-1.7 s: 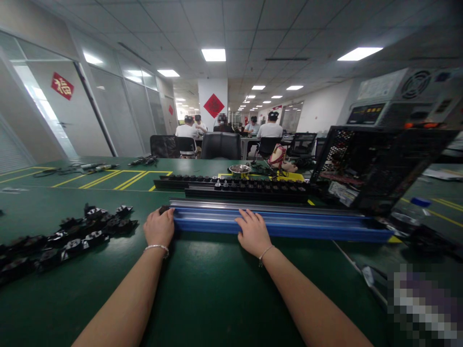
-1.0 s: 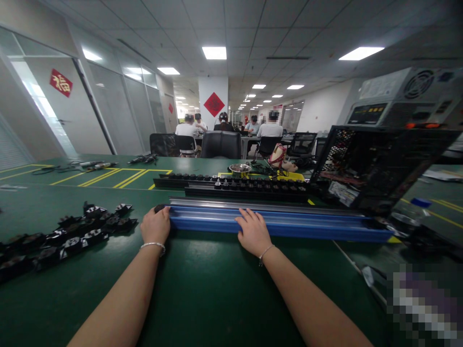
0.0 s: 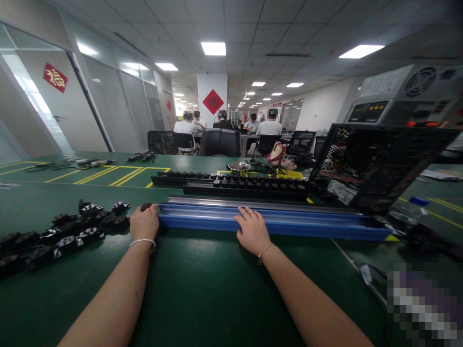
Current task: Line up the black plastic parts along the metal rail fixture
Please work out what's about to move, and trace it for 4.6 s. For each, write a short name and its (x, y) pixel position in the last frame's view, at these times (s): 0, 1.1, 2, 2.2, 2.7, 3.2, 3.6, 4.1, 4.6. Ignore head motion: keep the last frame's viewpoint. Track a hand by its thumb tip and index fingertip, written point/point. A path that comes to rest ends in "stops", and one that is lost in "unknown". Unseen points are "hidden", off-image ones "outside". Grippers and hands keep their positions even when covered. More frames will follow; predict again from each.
black plastic socket part: (145, 207) hidden (121, 224) stops
right hand: (240, 230)/(234, 219) (240, 231)/(234, 220) (237, 229)/(235, 216) (253, 219)/(251, 211) (316, 201)/(320, 192) (352, 212)/(382, 215) (361, 218)/(388, 222) (358, 218)/(380, 223) (355, 218)/(374, 223)

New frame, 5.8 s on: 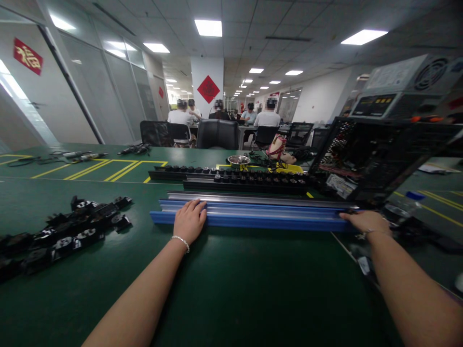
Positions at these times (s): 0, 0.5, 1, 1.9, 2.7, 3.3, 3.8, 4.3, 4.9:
black plastic socket part: (354, 211) (349, 211) (336, 213) (328, 213) (322, 212) (316, 212) (313, 211) (310, 212) (306, 211)
right hand: (339, 213)/(352, 216) (333, 213)/(348, 217) (328, 212)/(338, 213) (319, 211)/(330, 213) (314, 211)/(323, 214) (307, 211)/(317, 214) (306, 211)/(315, 215) (303, 210)/(312, 215) (298, 210)/(307, 215)

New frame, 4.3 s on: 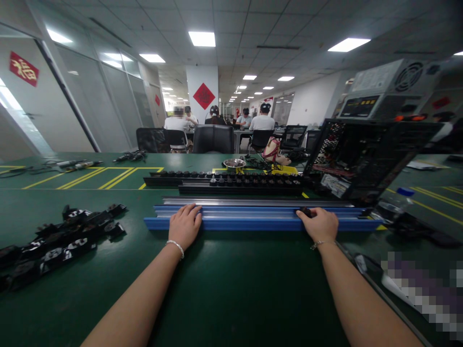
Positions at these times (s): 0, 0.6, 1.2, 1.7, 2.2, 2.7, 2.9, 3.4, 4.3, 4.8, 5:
black plastic socket part: (306, 212) (302, 212) (297, 211) (294, 212) (290, 211) (287, 211) (285, 211) (283, 211) (278, 211) (275, 211) (272, 211)
right hand: (298, 211)/(308, 215) (294, 211)/(303, 216) (290, 211)/(299, 216) (287, 211)/(297, 217) (282, 211)/(292, 217) (279, 211)/(289, 217) (278, 211)/(288, 217) (275, 211)/(285, 217) (273, 212)/(283, 216) (270, 213)/(279, 216) (268, 213)/(276, 215)

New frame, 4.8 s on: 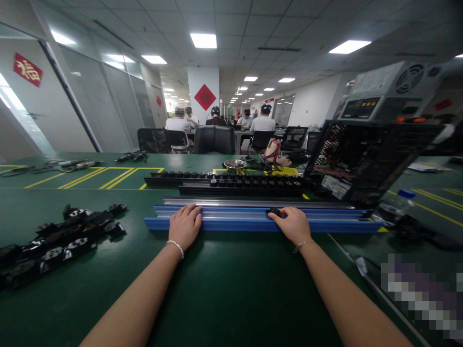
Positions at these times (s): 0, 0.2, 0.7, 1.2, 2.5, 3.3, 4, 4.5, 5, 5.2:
black plastic socket part: (275, 212) (272, 212) (269, 212) (263, 212) (250, 213) (244, 213) (242, 213) (239, 213) (234, 212) (232, 212)
left hand: (200, 215)/(201, 207) (200, 215)/(201, 208) (200, 215)/(201, 207) (200, 215)/(201, 207) (200, 215)/(201, 208) (200, 215)/(201, 208) (221, 234)/(227, 217) (223, 237)/(233, 219) stops
right hand: (270, 214)/(279, 217) (268, 214)/(276, 216) (265, 214)/(273, 217) (262, 214)/(267, 216) (253, 220)/(253, 215) (249, 225)/(249, 213) (249, 227)/(247, 213) (246, 230)/(243, 212) (244, 232)/(240, 215) (245, 232)/(238, 215)

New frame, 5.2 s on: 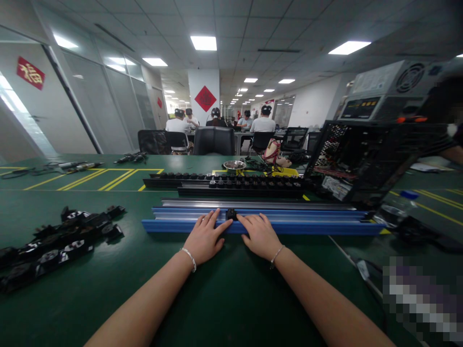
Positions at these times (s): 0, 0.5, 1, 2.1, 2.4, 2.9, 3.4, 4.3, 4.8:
black plastic socket part: (231, 214) (226, 214) (221, 214) (214, 214) (212, 214) (210, 214) (207, 214) (201, 214) (197, 214)
left hand: (221, 240)/(231, 220) (222, 237)/(233, 216) (221, 234)/(228, 218) (219, 234)/(222, 216) (219, 232)/(219, 216) (224, 228)/(217, 213) (220, 224)/(214, 213) (211, 222)/(208, 213) (206, 220)/(204, 213)

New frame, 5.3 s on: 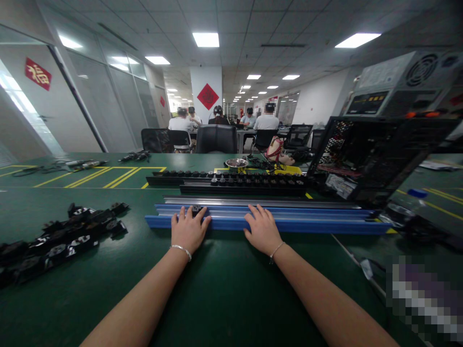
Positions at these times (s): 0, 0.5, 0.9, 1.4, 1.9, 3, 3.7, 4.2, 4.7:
black plastic socket part: (198, 210) (195, 210) (191, 210) (186, 210) (182, 209) (172, 208) (167, 208) (164, 208) hidden
left hand: (209, 219)/(205, 208) (206, 217)/(203, 207) (202, 215)/(198, 207) (198, 214)/(194, 207) (193, 212)/(191, 209) (178, 209)/(182, 208) (173, 209)/(178, 207) (169, 208)/(174, 207) unknown

